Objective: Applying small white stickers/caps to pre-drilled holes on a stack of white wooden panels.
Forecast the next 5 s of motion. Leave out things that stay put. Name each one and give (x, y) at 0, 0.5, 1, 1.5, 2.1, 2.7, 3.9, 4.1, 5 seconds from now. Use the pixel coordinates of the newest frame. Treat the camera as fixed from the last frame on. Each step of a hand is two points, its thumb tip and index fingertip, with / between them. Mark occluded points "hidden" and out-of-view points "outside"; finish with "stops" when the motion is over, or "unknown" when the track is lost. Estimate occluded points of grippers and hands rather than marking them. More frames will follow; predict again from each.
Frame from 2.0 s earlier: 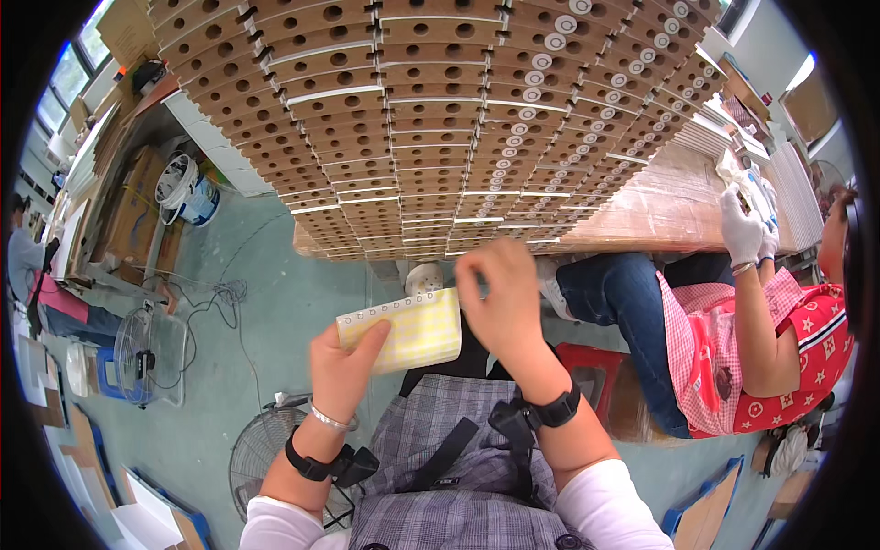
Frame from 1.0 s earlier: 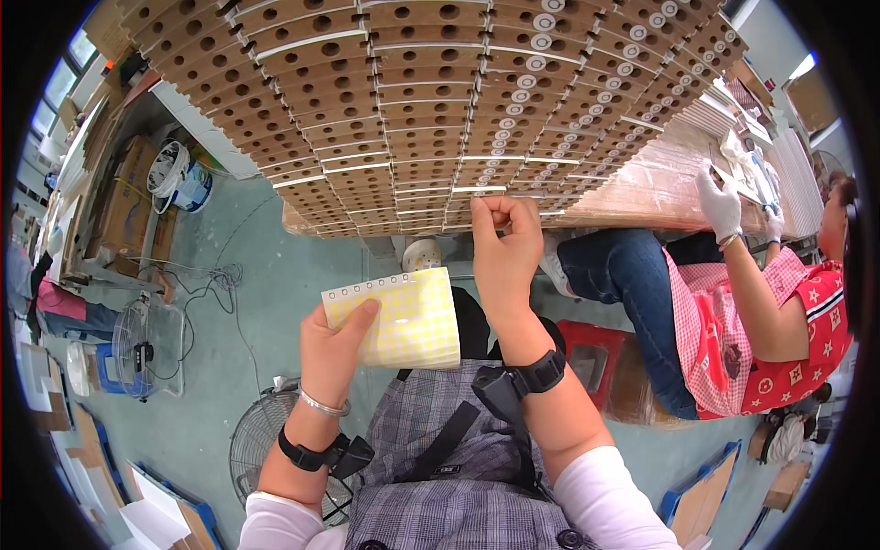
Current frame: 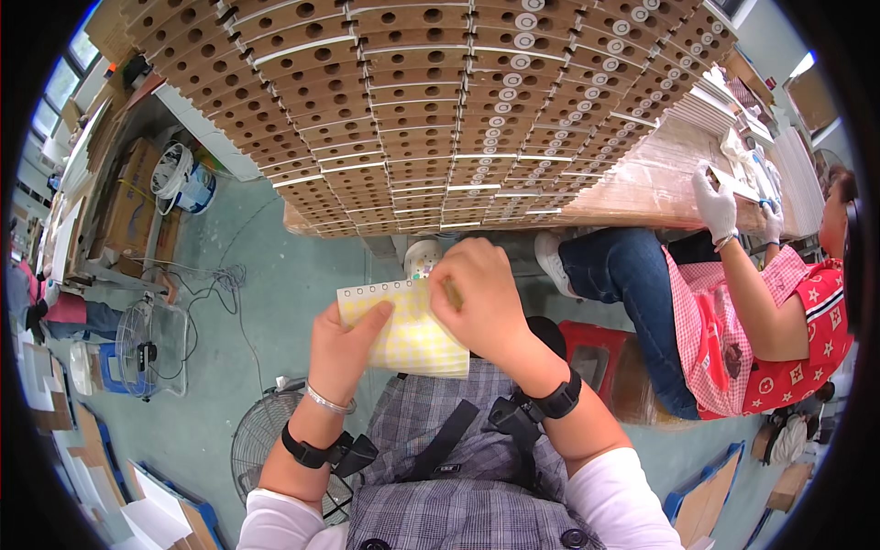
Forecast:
small white round sticker: (373, 289) (369, 289) (377, 294) (381, 291) (374, 289) (391, 292) (397, 291) (400, 292) (394, 285)
small white round sticker: (360, 291) (357, 290) (365, 296) (369, 292) (362, 292) (378, 294) (385, 292) (389, 292) (383, 284)
small white round sticker: (346, 293) (345, 293) (353, 299) (356, 293) (350, 293) (366, 296) (374, 293) (378, 294) (371, 284)
left hand: (385, 307)/(385, 299) (381, 305)/(382, 297) (389, 310)/(388, 302) (393, 309)/(392, 301) (388, 307)/(387, 299) (398, 307)/(399, 302) (398, 305)/(401, 302) (401, 307)/(404, 304) (383, 292)/(390, 299)
right hand: (440, 278)/(442, 276) (466, 212)/(476, 214) (440, 270)/(447, 271) (439, 274)/(446, 270) (466, 211)/(476, 219) (425, 291)/(427, 289) (431, 271)/(439, 269) (421, 292)/(424, 288) (466, 220)/(475, 223)

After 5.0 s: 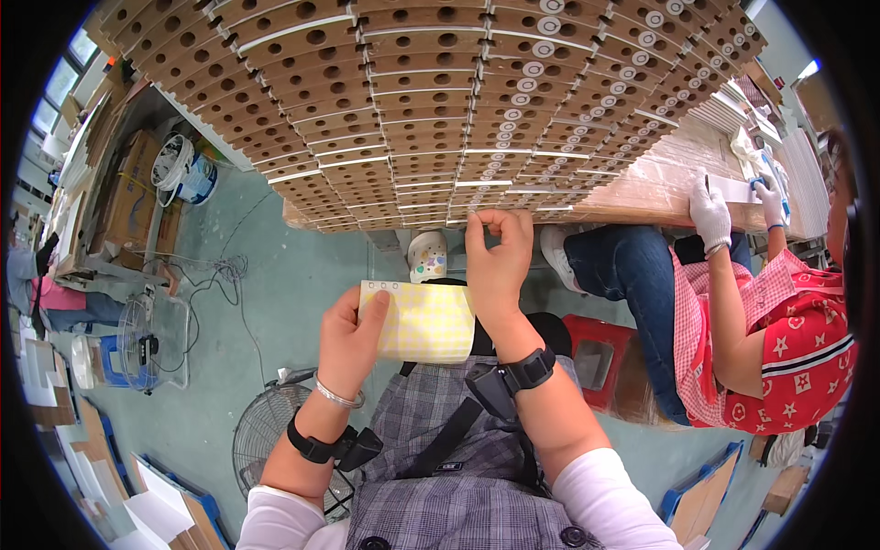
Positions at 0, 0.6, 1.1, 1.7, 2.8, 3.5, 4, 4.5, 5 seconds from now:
yellow-backed sticker sheet: (419, 322) (418, 335) (426, 327) (422, 324) (430, 332) (424, 334) (429, 349) (427, 359) (429, 345)
small white round sticker: (395, 286) (410, 290) (477, 223) hidden hidden hidden hidden hidden hidden
small white round sticker: (384, 285) (399, 289) (389, 286) (387, 281) (463, 240) (470, 218) hidden hidden hidden
small white round sticker: (371, 285) (388, 288) (378, 284) (376, 280) (385, 285) (377, 289) (408, 268) (438, 247) (467, 228)
left hand: (383, 294)/(390, 299) (399, 302)/(402, 299) (389, 293)/(396, 299) (387, 290)/(393, 294) (388, 296)/(399, 302) (379, 298)/(391, 304) (404, 306)/(409, 303) (408, 305)/(412, 311) (387, 303)/(395, 307)
right hand: (470, 219)/(479, 223) (420, 292)/(427, 291) (469, 236)/(476, 237) (480, 219)/(490, 227) (453, 257)/(461, 256) (470, 223)/(478, 231) (422, 295)/(426, 290) (420, 304)/(425, 300) (467, 235)/(473, 237)

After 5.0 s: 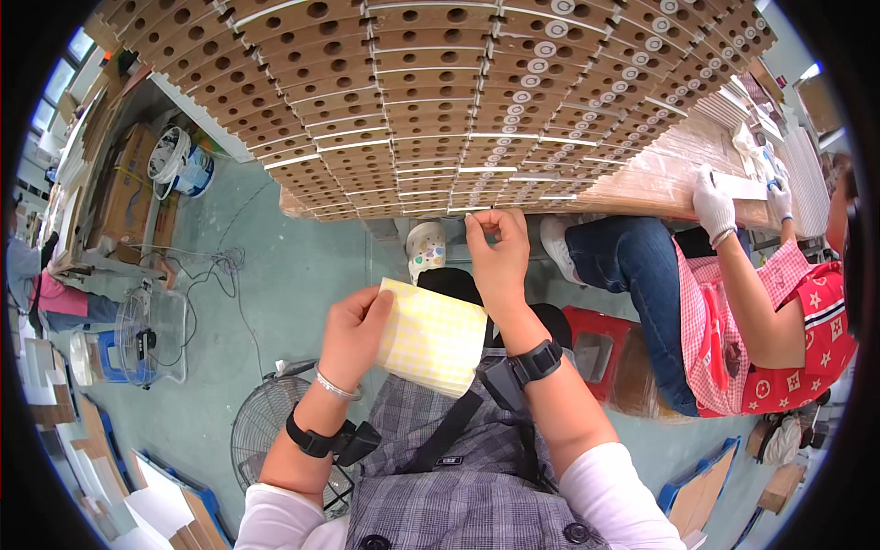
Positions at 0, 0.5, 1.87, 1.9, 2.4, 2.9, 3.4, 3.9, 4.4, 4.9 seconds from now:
yellow-backed sticker sheet: (430, 337) (422, 329) (499, 353) (501, 363) (495, 370) (495, 388) (515, 421) (505, 424) (497, 443) (494, 456)
left hand: (387, 293)/(394, 297) (374, 292)/(382, 290) (482, 427)/(476, 367) (484, 428)/(480, 371) (480, 441)/(475, 386) (473, 437)/(470, 398) (510, 434)/(514, 411) (456, 429)/(454, 419) (463, 437)/(465, 409) (467, 437)/(476, 410)
right hand: (469, 223)/(476, 225) (483, 217)/(494, 231) (581, 377)/(591, 326) (579, 381)/(585, 333) (553, 403)/(561, 368) (568, 405)/(579, 402) (542, 415)/(550, 409) (545, 405)/(547, 395) (538, 414)/(533, 398) (539, 428)/(522, 409)

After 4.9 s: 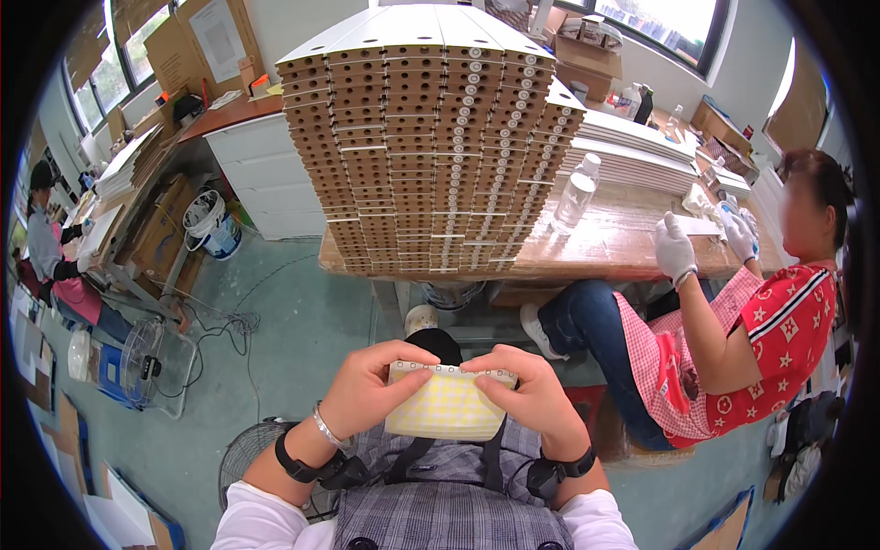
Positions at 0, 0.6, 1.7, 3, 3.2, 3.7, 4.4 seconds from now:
yellow-backed sticker sheet: (448, 401) (453, 399) (454, 389) (453, 384) (457, 381) (439, 358) (364, 270)
left hand: (429, 377)/(436, 361) (434, 374)/(449, 358) (422, 366)/(423, 350) (418, 357)/(415, 343) (411, 357)/(409, 343) (411, 346)/(411, 323) (346, 255)/(346, 241)
right hand: (481, 385)/(466, 364) (485, 386)/(465, 359) (498, 367)/(495, 352) (509, 359)/(510, 342) (514, 360)/(515, 338) (499, 341)/(500, 318) (447, 237)/(449, 234)

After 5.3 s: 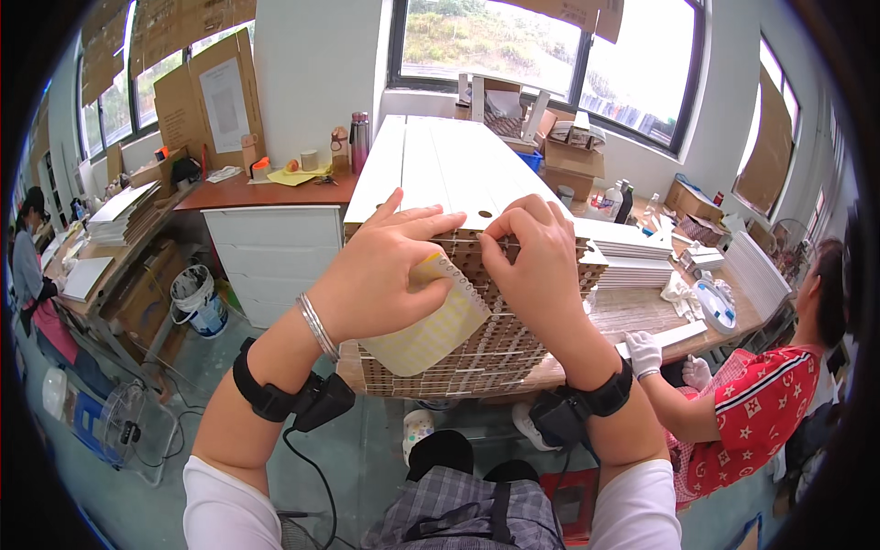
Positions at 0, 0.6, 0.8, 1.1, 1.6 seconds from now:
right hand: (492, 237)/(501, 240) (503, 234)/(509, 233) (479, 266)/(488, 268) (469, 276)/(478, 276) (485, 255)/(493, 258)

